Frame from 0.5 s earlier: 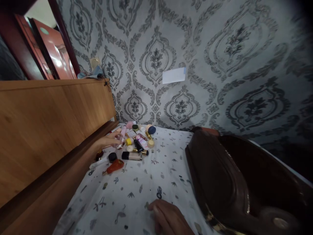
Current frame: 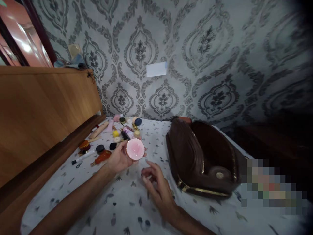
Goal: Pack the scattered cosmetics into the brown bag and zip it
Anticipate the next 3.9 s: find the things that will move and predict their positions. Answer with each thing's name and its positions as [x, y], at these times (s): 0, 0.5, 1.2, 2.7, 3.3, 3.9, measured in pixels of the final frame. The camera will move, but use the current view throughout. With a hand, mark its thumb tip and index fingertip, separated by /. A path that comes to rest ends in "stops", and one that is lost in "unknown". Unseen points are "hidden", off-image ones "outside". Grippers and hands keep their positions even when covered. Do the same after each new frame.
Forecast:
round pink-lidded jar: [135, 149] [148, 167] [152, 180] [248, 165] [225, 159] [222, 129]
left hand: [130, 140]/[141, 139] [141, 156]/[149, 151] [148, 164]/[150, 167] [200, 163]/[208, 151] [206, 166]/[205, 144] [200, 162]/[203, 153]
right hand: [146, 177]/[145, 164] [147, 179]/[154, 160] [149, 187]/[153, 165] [258, 161]/[242, 148] [234, 155]/[216, 142] [225, 120]/[209, 127]

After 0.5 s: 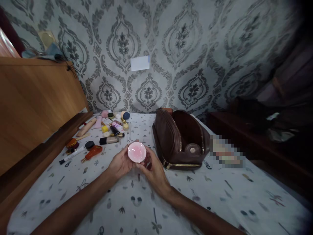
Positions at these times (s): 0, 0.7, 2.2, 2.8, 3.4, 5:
round pink-lidded jar: [137, 153] [141, 163] [207, 135] [193, 134] [193, 113] hidden
left hand: [131, 145]/[138, 140] [137, 151]/[139, 153] [178, 142]/[183, 132] [182, 143]/[181, 127] [178, 142]/[180, 134] [180, 142]/[182, 134]
right hand: [137, 163]/[142, 146] [139, 169]/[142, 150] [214, 132]/[205, 125] [200, 131]/[189, 124] [195, 105]/[184, 112] [166, 125]/[167, 122]

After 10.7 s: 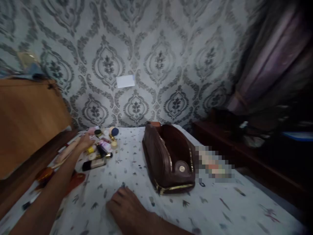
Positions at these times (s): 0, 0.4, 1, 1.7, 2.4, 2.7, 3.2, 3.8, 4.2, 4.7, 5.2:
square glittery rose-gold compact: hidden hidden [96, 130] [129, 171] [128, 174] [129, 173] [125, 174] [125, 173] [126, 172] [131, 164] [176, 143]
right hand: [111, 213]/[111, 211] [110, 212]/[114, 208] [116, 201]/[113, 199] [135, 170]/[128, 169] [139, 166]/[125, 174] [139, 166]/[127, 173] [130, 183]/[133, 163] [129, 185]/[135, 161] [132, 179]/[131, 166] [143, 174]/[138, 161] [185, 155]/[176, 139]

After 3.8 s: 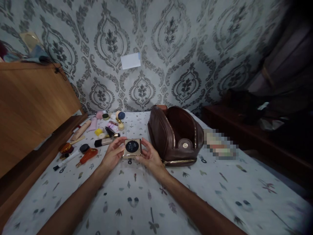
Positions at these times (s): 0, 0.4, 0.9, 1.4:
square glittery rose-gold compact: [132, 148] [132, 146] [137, 139] [174, 114]
left hand: [126, 145]/[126, 138] [127, 144]/[125, 138] [126, 127]/[130, 126] [169, 134]/[167, 136]
right hand: [136, 157]/[141, 139] [138, 151]/[137, 143] [148, 146]/[143, 137] [188, 125]/[181, 114]

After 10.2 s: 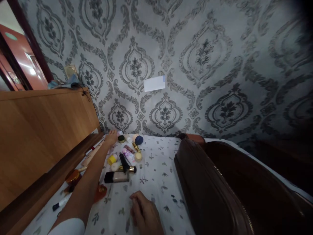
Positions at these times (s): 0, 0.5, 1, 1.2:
left hand: [120, 136]/[118, 133] [112, 134]/[110, 132] [117, 135]/[116, 132] [117, 135]/[115, 132]

